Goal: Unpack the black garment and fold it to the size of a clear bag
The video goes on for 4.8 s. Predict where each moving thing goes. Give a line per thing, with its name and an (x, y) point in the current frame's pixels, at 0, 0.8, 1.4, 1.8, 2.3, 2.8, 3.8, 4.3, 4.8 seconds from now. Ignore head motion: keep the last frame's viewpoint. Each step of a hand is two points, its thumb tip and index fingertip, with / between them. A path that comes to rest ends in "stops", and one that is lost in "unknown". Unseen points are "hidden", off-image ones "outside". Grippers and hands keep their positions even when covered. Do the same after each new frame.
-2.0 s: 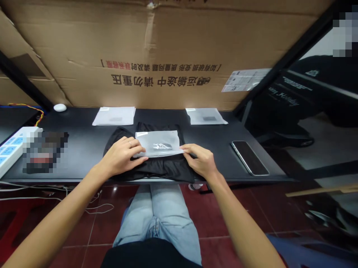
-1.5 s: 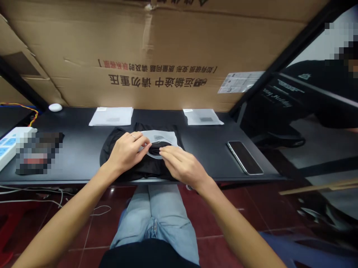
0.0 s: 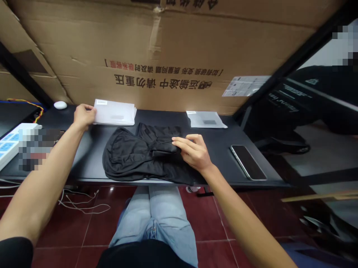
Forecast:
black garment: (166, 147) (174, 151) (164, 143) (159, 145) (152, 142) (148, 143) (149, 160) stops
right hand: (182, 145)/(172, 142) (192, 150)/(183, 150) (183, 153)/(181, 152) (184, 152)/(182, 152) (184, 152)/(182, 151) (183, 148)/(181, 140) (193, 179)/(191, 181) (181, 187)/(178, 169) (186, 178)/(178, 168)

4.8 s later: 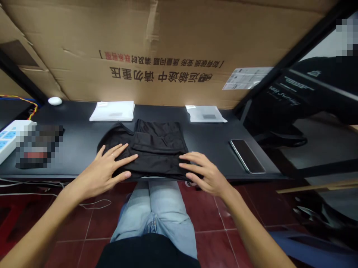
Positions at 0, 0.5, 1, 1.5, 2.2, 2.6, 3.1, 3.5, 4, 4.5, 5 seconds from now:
black garment: (148, 158) (149, 154) (153, 148) (152, 153) stops
clear plastic bag: (205, 114) (205, 114) (205, 114) (205, 114) (205, 114) (201, 112) (155, 132) (154, 136) (153, 137) (149, 135) (153, 134)
left hand: (127, 168)/(136, 153) (130, 145)/(126, 126) (142, 126)/(141, 121) (153, 138)/(151, 125) (131, 144)/(124, 125) (129, 140)/(126, 126) (143, 138)/(146, 129) (169, 148)/(171, 143) (177, 146)/(177, 148) (178, 147)/(177, 150) (168, 147)/(168, 150)
right hand: (185, 172)/(177, 163) (180, 150)/(174, 148) (177, 114)/(176, 115) (166, 139)/(171, 125) (201, 123)/(207, 111) (210, 118)/(210, 116) (169, 136)/(166, 134) (176, 146)/(174, 141) (182, 147)/(178, 150) (181, 148)/(177, 152) (179, 148)/(178, 153)

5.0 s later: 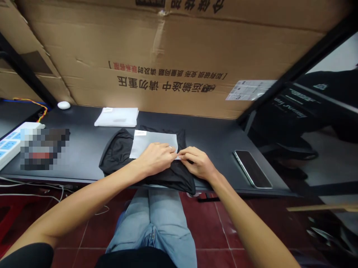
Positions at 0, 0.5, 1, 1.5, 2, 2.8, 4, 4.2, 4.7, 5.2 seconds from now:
clear plastic bag: (154, 143) (157, 144) (158, 145) (160, 145) (165, 144) (157, 144) (118, 115) stops
black garment: hidden hidden hidden hidden (162, 150) (156, 153) (174, 147) (175, 149) (171, 151) (180, 154)
left hand: (170, 156)/(169, 159) (155, 153)/(151, 158) (134, 153)/(131, 157) (146, 159)/(147, 154) (152, 144)/(150, 143) (146, 142)/(138, 153) (102, 115)/(98, 118) (102, 115)/(93, 117) (162, 153)/(160, 144) (174, 154)/(177, 153)
right hand: (181, 158)/(180, 162) (181, 157)/(181, 161) (181, 157)/(181, 161) (182, 156)/(182, 159) (178, 159)/(173, 154) (166, 150)/(160, 148) (191, 151)/(180, 145) (193, 150)/(182, 146) (192, 155)/(182, 152) (191, 158)/(186, 154)

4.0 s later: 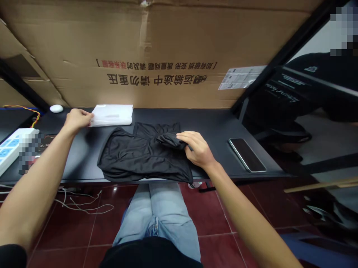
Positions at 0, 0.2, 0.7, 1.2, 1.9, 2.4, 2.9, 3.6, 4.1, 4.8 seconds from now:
black garment: (170, 141) (171, 142) (168, 144) (176, 147) (161, 144) (146, 139) (146, 141) (145, 159) (146, 158) (148, 151)
left hand: (96, 115)/(92, 118) (96, 116)/(88, 118) (158, 147)/(156, 138) (170, 147)/(173, 146) (145, 152)/(147, 135) (119, 137)/(115, 127) (115, 132)/(114, 126) (96, 163)/(96, 167) (132, 145)/(138, 140) (137, 120)/(135, 115)
right hand: (187, 143)/(175, 138) (189, 142)/(178, 139) (188, 147)/(178, 145) (187, 150)/(182, 146) (184, 152)/(180, 150) (185, 151)/(180, 149) (179, 140)/(180, 132) (194, 172)/(186, 177) (181, 154)/(176, 149) (176, 118)/(176, 112)

